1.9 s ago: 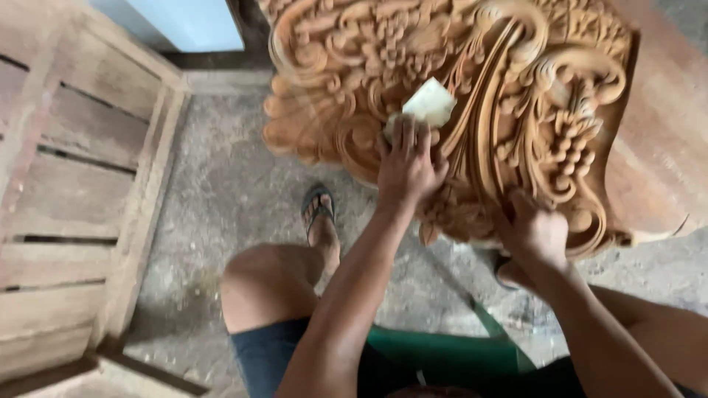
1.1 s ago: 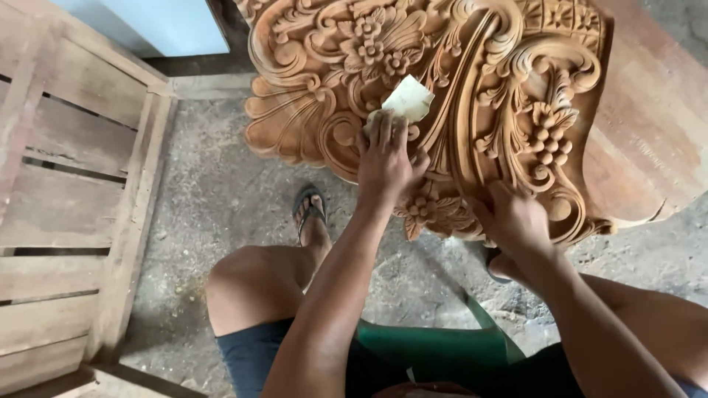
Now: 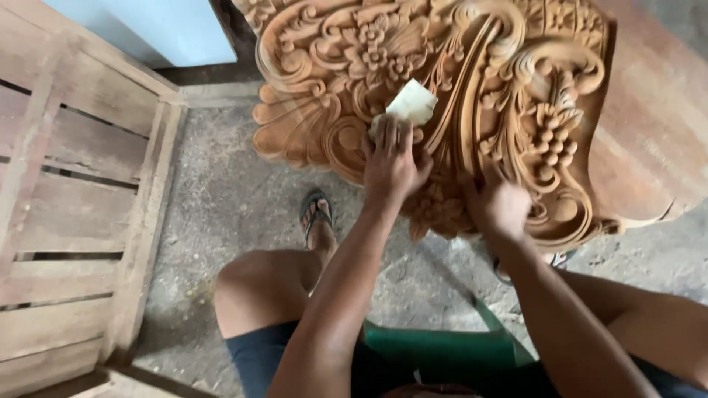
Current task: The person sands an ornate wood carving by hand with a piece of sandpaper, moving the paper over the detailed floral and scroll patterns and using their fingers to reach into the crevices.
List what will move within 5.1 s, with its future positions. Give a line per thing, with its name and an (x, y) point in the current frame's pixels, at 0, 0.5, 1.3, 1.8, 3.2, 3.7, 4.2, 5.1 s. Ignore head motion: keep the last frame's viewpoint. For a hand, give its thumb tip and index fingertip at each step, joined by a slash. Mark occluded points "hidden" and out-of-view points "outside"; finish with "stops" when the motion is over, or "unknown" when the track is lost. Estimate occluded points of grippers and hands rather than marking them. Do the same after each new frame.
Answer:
folded sandpaper with reddish grit and pale backing: hidden hidden (508, 191) (435, 92) (453, 79) (454, 106) (439, 179) (475, 86)
left hand: (425, 151)/(406, 119) (451, 171)/(426, 115) (515, 159)/(548, 153) (437, 101)/(443, 71) (447, 85)/(445, 74) (449, 103)/(446, 100) (430, 152)/(434, 141) (417, 137)/(383, 100)
right hand: (460, 173)/(480, 176) (491, 176)/(505, 174) (525, 151)/(561, 129) (487, 190)/(502, 164) (451, 229)/(462, 167) (457, 225)/(460, 165) (436, 202)/(439, 152) (473, 100)/(488, 106)

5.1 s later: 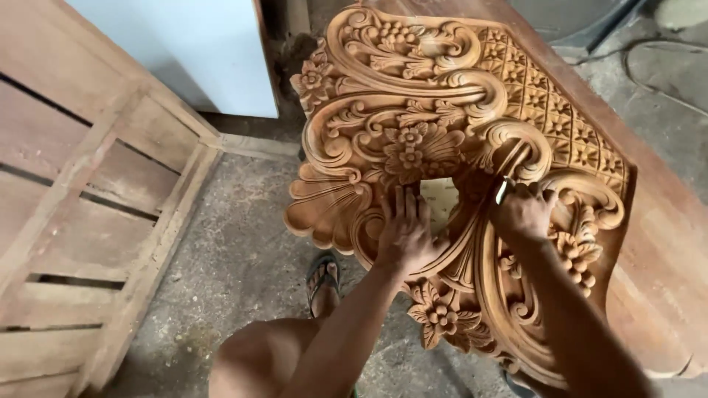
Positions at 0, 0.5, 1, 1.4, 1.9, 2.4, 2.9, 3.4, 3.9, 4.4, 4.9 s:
folded sandpaper with reddish grit and pale backing: (503, 191) (517, 180) hidden hidden hidden hidden hidden hidden (518, 160) hidden hidden
left hand: (449, 236)/(420, 194) (457, 231)/(423, 189) (456, 230)/(424, 191) (458, 227)/(425, 184) (463, 222)/(429, 178) (460, 229)/(429, 184) (460, 232)/(429, 192) (463, 229)/(428, 184) (464, 223)/(431, 184) (460, 224)/(428, 185) (464, 233)/(430, 189)
right hand: (500, 204)/(513, 211) (520, 186)/(529, 196) (529, 166)/(526, 169) (511, 201)/(507, 197) (525, 190)/(513, 182) (539, 149)/(542, 162) (533, 141)/(542, 157) (561, 122)/(563, 153) (522, 169)/(538, 158) (526, 209)/(515, 191) (565, 176)/(571, 173)

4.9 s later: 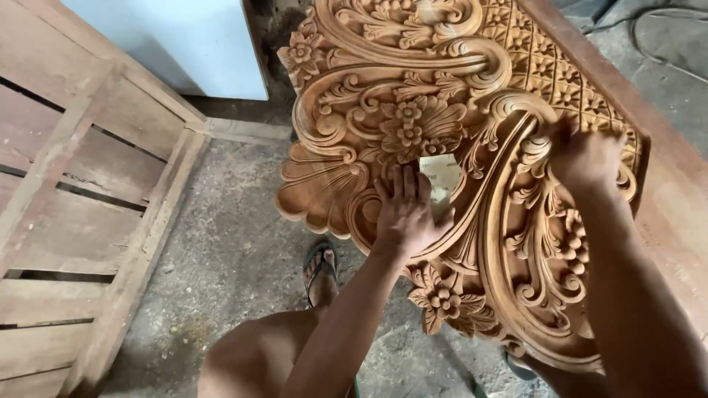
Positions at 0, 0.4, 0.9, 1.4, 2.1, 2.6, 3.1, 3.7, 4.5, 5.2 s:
folded sandpaper with reddish grit and pale backing: hidden hidden (508, 160) (490, 225) hidden hidden (609, 380) (530, 344) (566, 374) (526, 350)
left hand: (454, 213)/(419, 168) (448, 208)/(420, 166) (451, 206)/(419, 164) (446, 211)/(420, 168) (449, 206)/(421, 171) (455, 204)/(426, 157) (548, 352)/(535, 341) (501, 317)/(499, 302) (543, 385)/(542, 381) (459, 250)/(430, 205)
right hand: (560, 151)/(565, 147) (541, 163)/(544, 173) (508, 171)/(520, 174) (493, 215)/(490, 203) (498, 231)/(489, 207) (550, 324)/(528, 296) (615, 373)/(614, 357) (549, 369)/(554, 328) (532, 393)/(577, 349) (511, 357)/(507, 333)

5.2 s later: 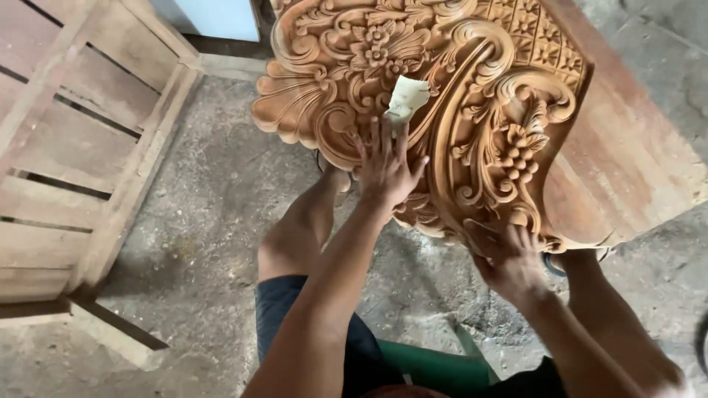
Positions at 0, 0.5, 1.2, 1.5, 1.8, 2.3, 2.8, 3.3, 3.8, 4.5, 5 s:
left hand: (427, 159)/(401, 121) (424, 155)/(410, 121) (422, 164)/(406, 128) (416, 154)/(401, 121) (400, 168)/(403, 126) (425, 157)/(407, 125) (426, 148)/(405, 119) (432, 157)/(413, 120) (423, 157)/(406, 124) (421, 151)/(408, 122) (420, 151)/(409, 124)
right hand: (469, 246)/(465, 226) (468, 227)/(468, 213) (470, 230)/(462, 209) (449, 216)/(440, 187) (442, 173)/(437, 147) (455, 121)/(460, 123) (461, 91)/(476, 93) (515, 221)/(508, 210) (455, 223)/(453, 198) (444, 206)/(451, 222) (443, 220)/(425, 218)

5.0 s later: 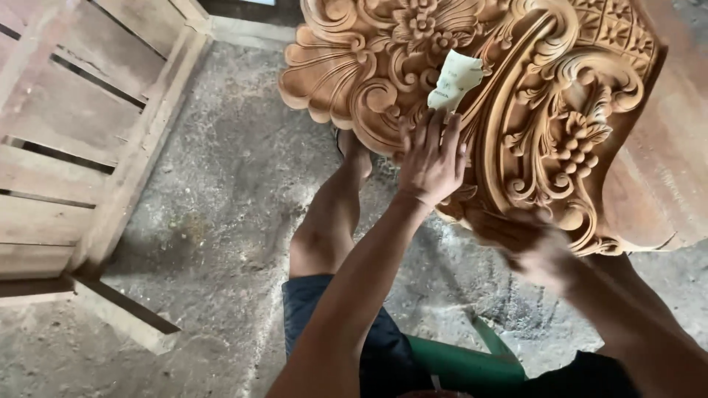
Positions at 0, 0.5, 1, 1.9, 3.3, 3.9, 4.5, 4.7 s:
folded sandpaper with reddish grit and pale backing: hidden hidden (499, 231) (495, 229) (470, 224) (479, 219) (495, 219) (502, 221)
left hand: (463, 144)/(454, 112) (463, 150)/(449, 116) (471, 162)/(452, 116) (470, 166)/(460, 123) (475, 162)/(459, 120) (468, 159)/(454, 113) (461, 164)/(453, 114) (458, 159)/(456, 111)
right hand: (491, 226)/(473, 223) (515, 240)/(500, 225) (522, 219)/(518, 214) (491, 213)/(487, 205) (472, 207)/(476, 218) (483, 213)/(489, 220) (514, 194)/(501, 196) (499, 189)/(487, 195)

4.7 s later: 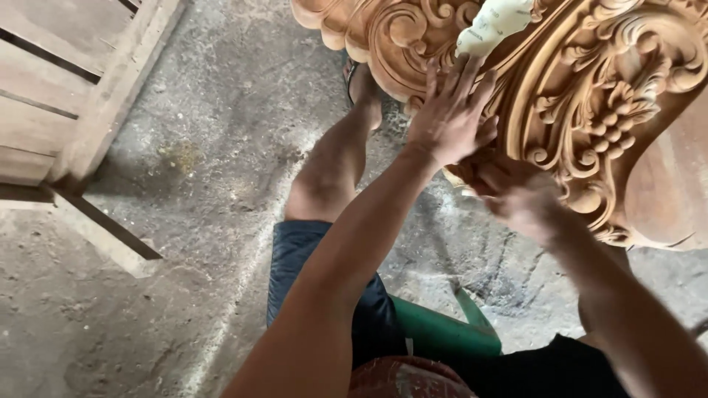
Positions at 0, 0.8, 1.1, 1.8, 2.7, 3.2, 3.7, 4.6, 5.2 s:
folded sandpaper with reddish grit and pale backing: (519, 198) (568, 210) (497, 250) hidden hidden hidden (505, 194) (537, 181) (557, 173)
left hand: (485, 122)/(495, 64) (525, 207)/(529, 165) (499, 240)/(517, 205) (518, 178)/(506, 187) (470, 179)/(500, 156) (474, 191)/(492, 163) (505, 202)/(503, 191) (539, 141)/(513, 109) (512, 127)/(496, 68)
right hand: (523, 163)/(507, 169) (583, 213)/(583, 216) (486, 243)/(488, 233) (554, 196)/(599, 162) (554, 189)/(600, 154) (555, 187)/(599, 156) (545, 205)/(569, 171) (571, 177)/(581, 156) (533, 185)/(538, 159)

